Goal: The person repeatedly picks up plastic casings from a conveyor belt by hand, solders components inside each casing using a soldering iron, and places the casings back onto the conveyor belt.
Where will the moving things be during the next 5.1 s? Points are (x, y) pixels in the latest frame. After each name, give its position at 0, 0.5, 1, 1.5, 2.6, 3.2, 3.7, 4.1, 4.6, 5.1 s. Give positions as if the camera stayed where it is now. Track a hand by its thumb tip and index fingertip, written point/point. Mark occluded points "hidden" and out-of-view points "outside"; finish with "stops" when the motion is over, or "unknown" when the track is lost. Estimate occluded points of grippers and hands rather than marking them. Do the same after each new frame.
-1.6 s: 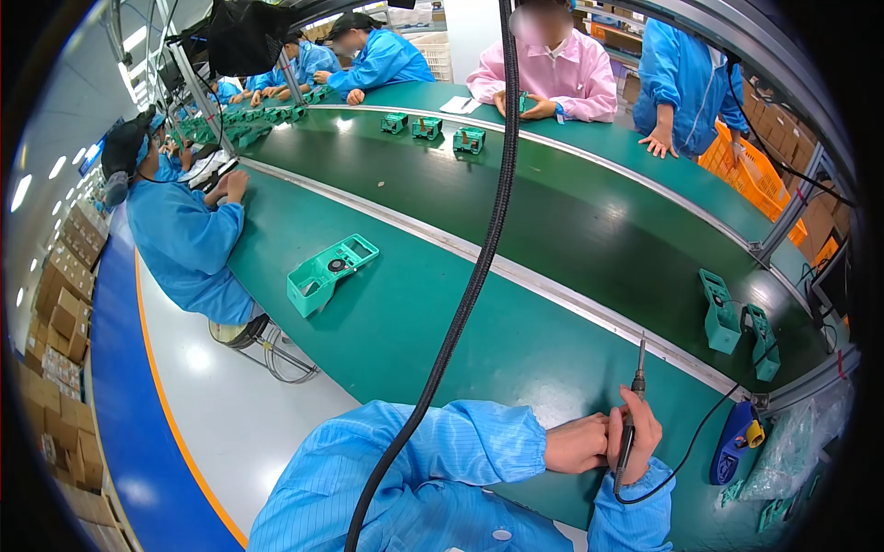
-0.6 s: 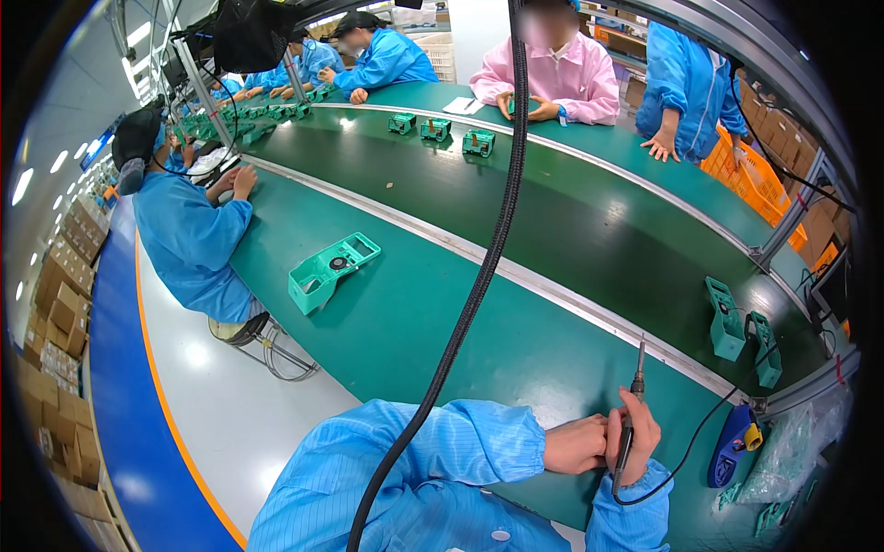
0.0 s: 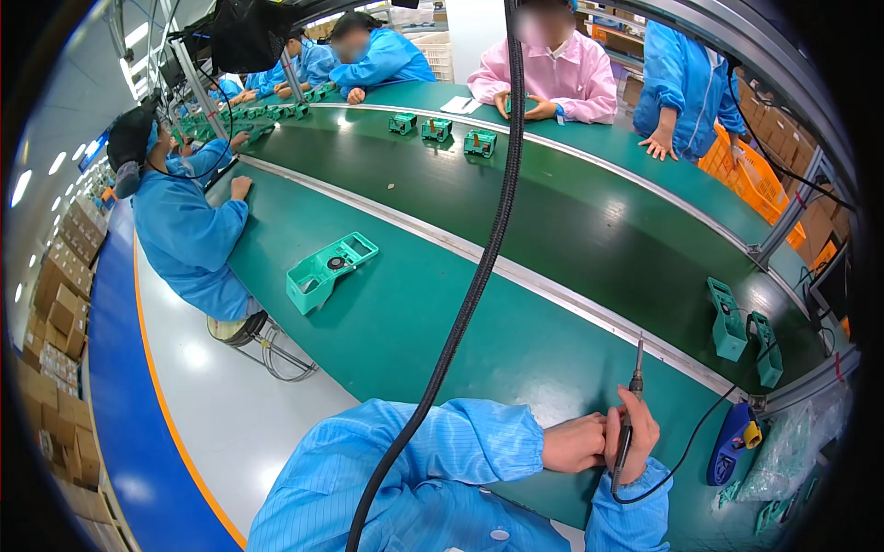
soldering iron: (631, 408) (636, 408) (626, 411) (625, 413) (638, 433) (626, 435) (626, 433) stops
green plastic casing: (330, 270) (330, 270) (330, 270) (345, 274) (595, 374) stops
left hand: (599, 467)/(608, 463) (540, 425)/(561, 406) (270, 304)/(284, 263) (324, 315)/(330, 285) (563, 445)/(585, 431) stops
right hand: (615, 415)/(622, 394) (620, 410)/(629, 388) (610, 414)/(618, 396) (610, 415)/(618, 396) (615, 427)/(628, 410) (601, 425)/(613, 413) (597, 424)/(611, 412) (597, 423)/(610, 412) (605, 423)/(617, 411) (603, 416)/(613, 406)

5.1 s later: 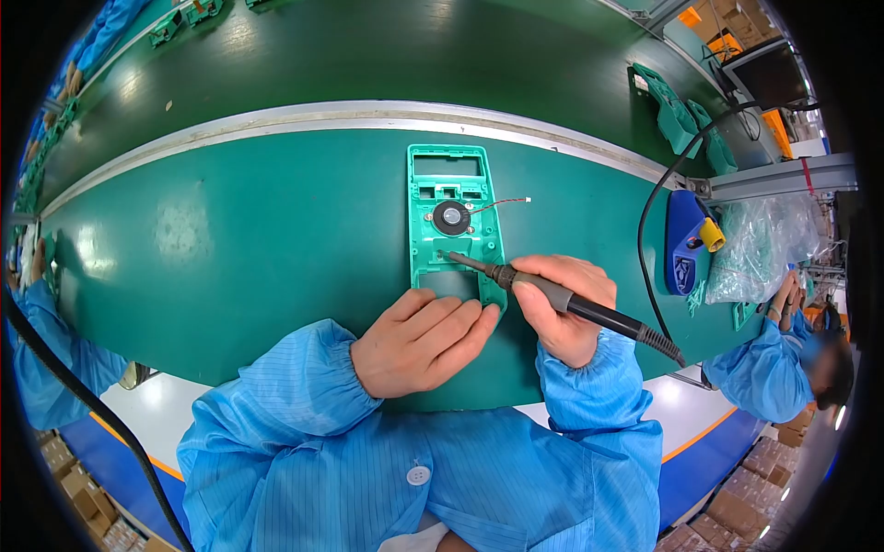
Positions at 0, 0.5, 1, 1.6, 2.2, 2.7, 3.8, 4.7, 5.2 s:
soldering iron: (555, 294) (554, 289) (569, 287) (587, 285) (607, 229) (609, 227) (579, 353) (499, 346) (501, 345)
green plastic casing: (454, 229) (456, 231) (460, 234) (466, 238) (570, 60) (545, 54) stops
green plastic casing: hidden hidden hidden hidden hidden hidden (372, 300) (376, 325) (380, 324)
left hand: (464, 329)/(487, 312) (464, 331)/(488, 312) (465, 333)/(488, 311) (466, 335)/(488, 308) (488, 120)/(522, 70) (380, 258)/(382, 209) (374, 343)/(385, 318) (405, 358)/(411, 340) (406, 358)/(413, 339)

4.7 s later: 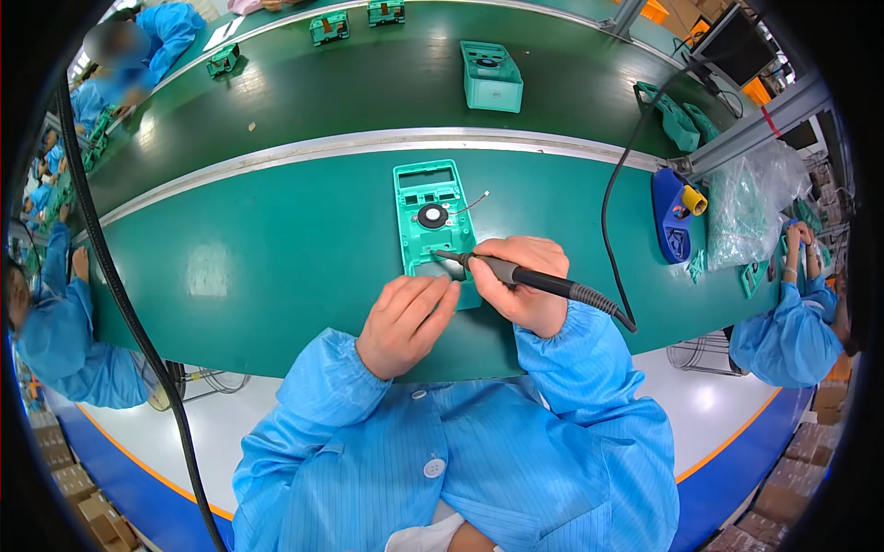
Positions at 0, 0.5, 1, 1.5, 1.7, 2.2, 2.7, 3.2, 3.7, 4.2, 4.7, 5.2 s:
soldering iron: (518, 275) (519, 275) (519, 275) (537, 254) (529, 242) (522, 238) (521, 236) (523, 237) (544, 236) (584, 222) (575, 210) (507, 252)
green plastic casing: (435, 233) (437, 233) (438, 233) (440, 233) (440, 232) (441, 234) (441, 233) (442, 233) (444, 232) (459, 180) (434, 80) (434, 80)
left hand: (448, 314)/(453, 288) (449, 314)/(454, 287) (446, 313)/(455, 288) (446, 312)/(456, 288) (450, 312)/(457, 288) (450, 312)/(457, 288) (451, 312)/(457, 287) (451, 312)/(458, 288) (452, 311)/(458, 287) (432, 250)/(450, 212) (431, 202)/(432, 144) (183, 348)/(175, 304)
right hand: (472, 263)/(477, 253) (470, 264)/(479, 252) (473, 264)/(478, 254) (494, 246)/(496, 236) (489, 241)/(490, 229) (484, 240)/(482, 229) (483, 239)/(482, 227) (484, 239)/(483, 228) (509, 232)/(506, 222) (553, 199)/(568, 173) (549, 193)/(563, 166) (476, 253)/(483, 226)

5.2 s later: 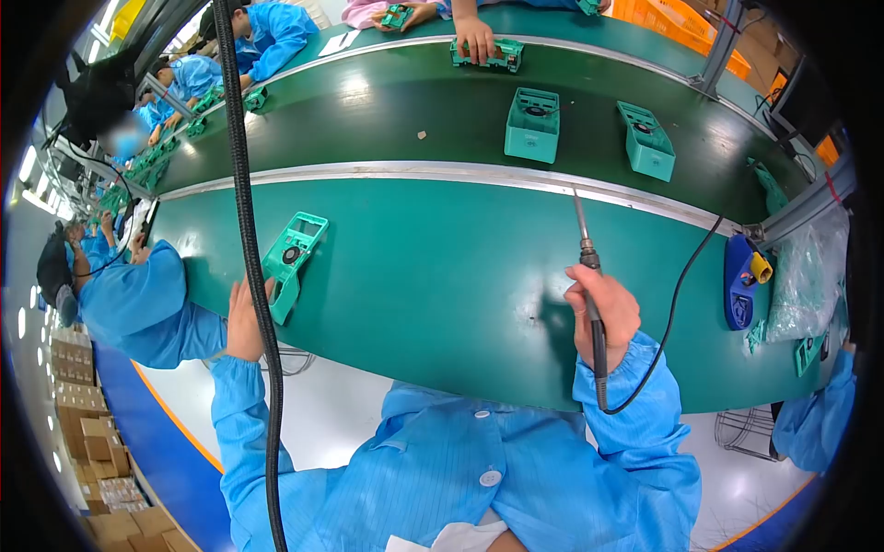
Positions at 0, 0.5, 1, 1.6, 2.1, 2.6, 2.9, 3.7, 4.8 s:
soldering iron: (593, 290) (615, 306) (599, 312) (588, 312) (588, 312) (587, 311) (588, 310) (599, 300) (589, 291)
green plastic casing: (289, 265) (481, 258) (519, 267) (517, 268) (515, 268) (514, 267) (515, 267) hidden (518, 266)
left hand: (262, 318)/(267, 277) (460, 327)/(481, 297) (518, 347)/(531, 320) unknown
right hand: (566, 287)/(577, 263) (584, 295)/(606, 266) (557, 300)/(564, 290) (549, 300)/(553, 289) unknown

